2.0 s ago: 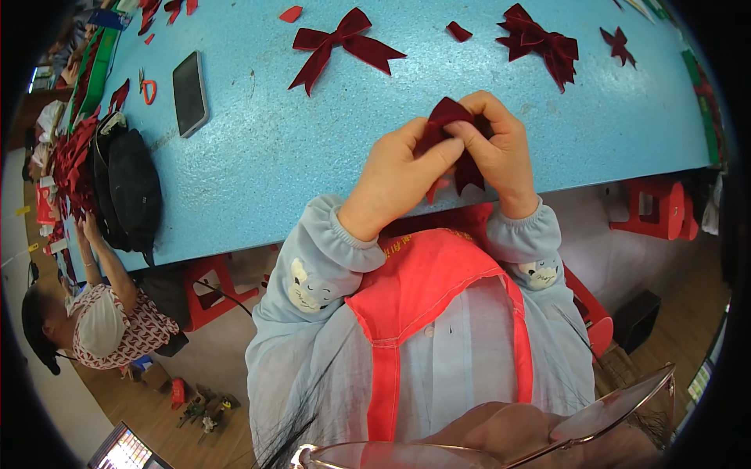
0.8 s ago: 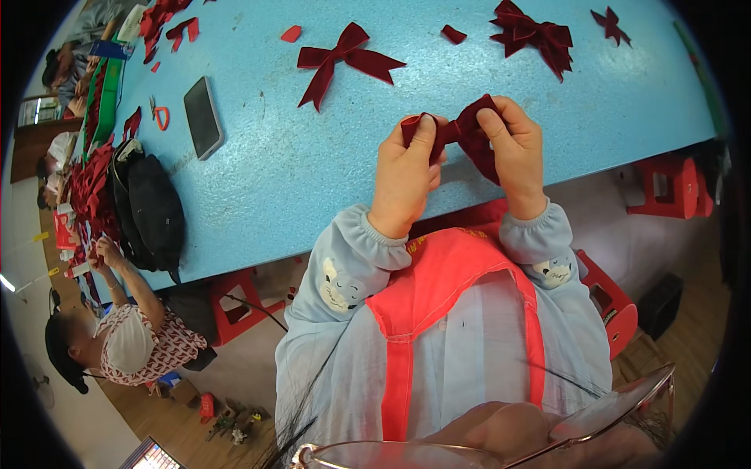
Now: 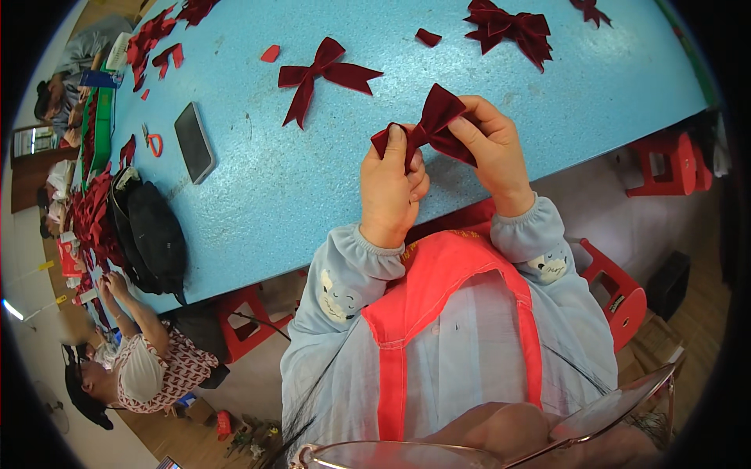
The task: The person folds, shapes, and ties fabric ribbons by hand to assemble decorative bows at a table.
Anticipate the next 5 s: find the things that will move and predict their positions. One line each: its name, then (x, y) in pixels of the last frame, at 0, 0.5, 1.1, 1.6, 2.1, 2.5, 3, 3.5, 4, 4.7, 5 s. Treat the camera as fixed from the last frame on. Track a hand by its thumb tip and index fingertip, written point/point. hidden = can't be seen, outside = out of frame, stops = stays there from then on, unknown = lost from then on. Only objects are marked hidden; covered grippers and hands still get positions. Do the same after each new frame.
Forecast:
dark red velvet ribbon bow: (421, 134) (429, 136) (431, 141) (448, 148) (444, 152) (448, 150) (431, 131) (437, 125) (474, 138) (477, 122) (459, 119)
left hand: (395, 128)/(417, 133) (405, 129)/(424, 134) (408, 134)/(427, 140) (432, 145)/(418, 116) (429, 142)/(427, 138) (443, 155)/(438, 146) (445, 154)/(449, 147) (455, 156)/(462, 146) (470, 162)/(479, 152) (404, 140)/(407, 116) (416, 130)/(436, 124)
right hand: (455, 121)/(444, 107) (461, 121)/(452, 111) (457, 126)/(448, 118) (459, 125)/(453, 123) (459, 130)/(454, 125) (454, 134)/(452, 133) (460, 145)/(441, 117) (470, 136)/(454, 110) (472, 144)/(459, 125) (511, 98)/(488, 91) (488, 97)/(472, 89)

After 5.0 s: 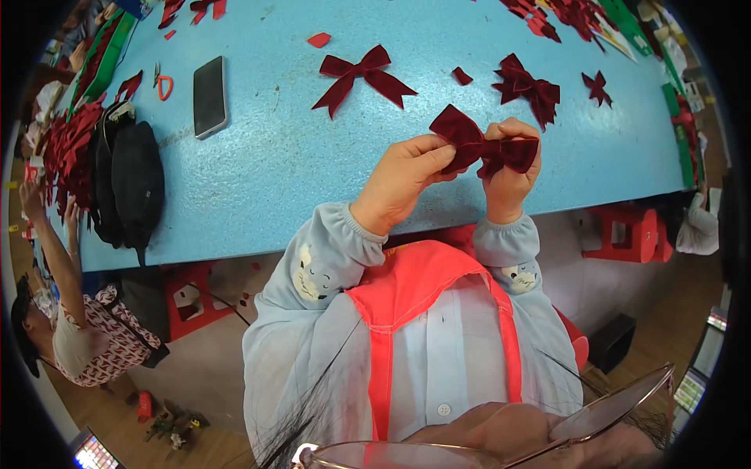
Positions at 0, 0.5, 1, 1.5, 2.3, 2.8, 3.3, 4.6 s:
dark red velvet ribbon bow: (486, 149) (474, 148) (480, 145) (481, 144) (481, 145) (470, 153) (468, 161) (458, 152)
left hand: (449, 148)/(462, 149) (441, 149)/(454, 137) (444, 140)/(456, 134) (448, 132)/(461, 133) (438, 130)/(455, 124) (446, 145)/(453, 132) (453, 150)/(469, 147) (452, 133)/(460, 143)
right hand: (514, 138)/(503, 129) (498, 141)/(495, 136) (516, 132)/(495, 132) (517, 129)/(493, 129) (510, 128)/(495, 128) (496, 137)/(484, 133) (496, 144)/(477, 138) (480, 124)/(474, 127)

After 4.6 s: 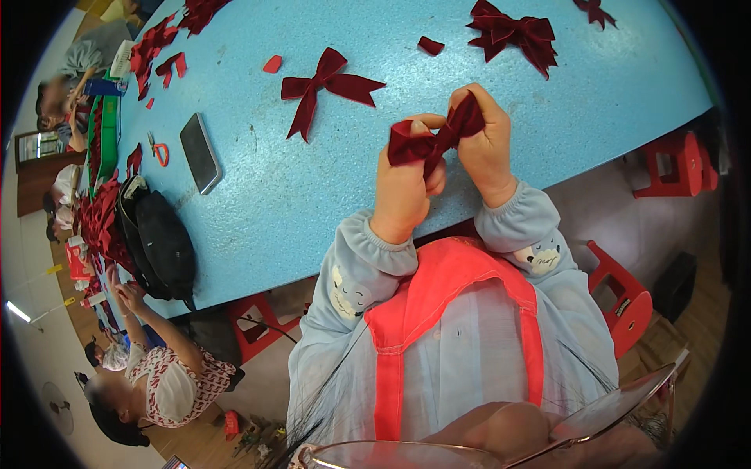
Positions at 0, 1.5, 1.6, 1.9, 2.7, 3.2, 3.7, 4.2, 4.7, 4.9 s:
dark red velvet ribbon bow: (441, 141) (445, 139) (445, 137) (443, 136) (442, 140) (445, 113) (436, 116) (436, 116) (473, 203) (481, 255)
left hand: (423, 125)/(441, 129) (436, 129)/(444, 130) (436, 129)/(442, 129) (415, 115)/(445, 126) (413, 123)/(422, 142) (411, 106)/(423, 131) (384, 100)/(406, 142) (386, 101)/(415, 148) (449, 213)/(428, 204) (457, 302)/(421, 254)
right hand: (458, 99)/(454, 103) (450, 98)/(445, 103) (449, 96)/(442, 101) (451, 94)/(444, 101) (451, 103)/(449, 103) (459, 77)/(450, 95) (456, 83)/(446, 91) (462, 86)/(451, 89) (512, 185)/(503, 165) (530, 290)/(519, 214)

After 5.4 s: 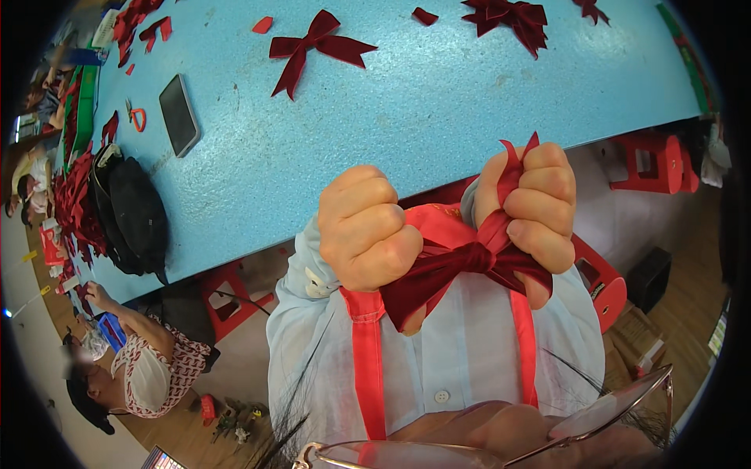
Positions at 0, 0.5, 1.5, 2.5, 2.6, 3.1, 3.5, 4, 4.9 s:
dark red velvet ribbon bow: (474, 257) (495, 251) (475, 235) (424, 94) (423, 93) (416, 89) (400, 85) (384, 78) (403, 85)
left hand: (420, 263)/(407, 235) (481, 275)/(504, 240) (465, 254)/(473, 218) (389, 82)/(398, 119) (388, 83)/(397, 118) (384, 94)/(400, 88) (390, 78)/(398, 83) (368, 72)/(378, 75) (422, 108)/(427, 104)
right hand: (533, 295)/(520, 219) (553, 286)/(525, 210) (508, 217)/(494, 169) (444, 63)/(437, 58) (442, 63)/(435, 59) (437, 60)/(429, 61) (425, 84)/(418, 59) (432, 78)/(432, 46) (437, 68)/(426, 65)

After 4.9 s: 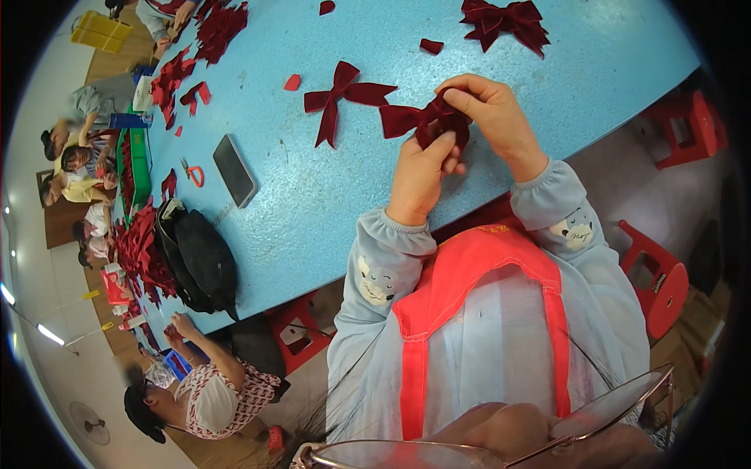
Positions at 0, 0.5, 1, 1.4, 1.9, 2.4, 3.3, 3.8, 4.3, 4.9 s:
dark red velvet ribbon bow: (427, 116) (453, 120) (435, 126) (431, 133) (427, 135) (433, 118) (436, 121) (438, 122) (441, 113) (419, 119)
left hand: (450, 134)/(454, 129) (420, 136)/(430, 141) (421, 164)/(411, 155) (421, 172)/(418, 161) (424, 150)/(426, 149) (423, 140)/(420, 122) (399, 132)/(395, 113) (423, 135)/(424, 135) (426, 143)/(428, 147) (399, 133)/(397, 120)
right hand: (452, 93)/(442, 92) (470, 98)/(461, 99) (464, 127)/(456, 119) (447, 143)/(439, 125) (448, 139)/(433, 123) (443, 119)/(425, 107) (439, 124)/(427, 105) (442, 122)/(422, 102) (445, 120)/(427, 105) (469, 97)/(463, 78)

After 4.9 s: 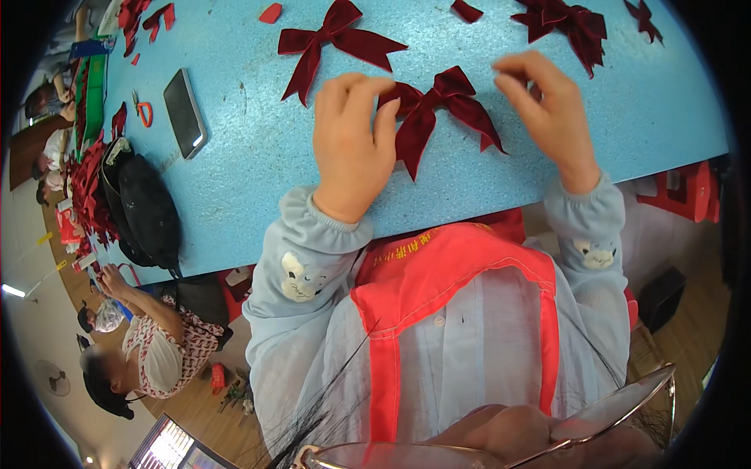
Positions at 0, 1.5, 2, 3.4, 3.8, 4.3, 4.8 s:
dark red velvet ribbon bow: (432, 100) (444, 90) (449, 90) (479, 84) (470, 95) (476, 110) (484, 118)
left hand: (396, 106)/(399, 89) (423, 146)/(422, 127) (437, 109)/(436, 90) (472, 98)/(469, 74) (461, 101)/(463, 82) (473, 119)/(470, 97) (480, 126)/(479, 110)
right hand: (501, 89)/(502, 64) (529, 56)/(515, 41) (488, 99)/(496, 86) (491, 81)/(490, 74) (488, 95)/(491, 85) (497, 84)/(505, 84) (517, 103)/(518, 96)

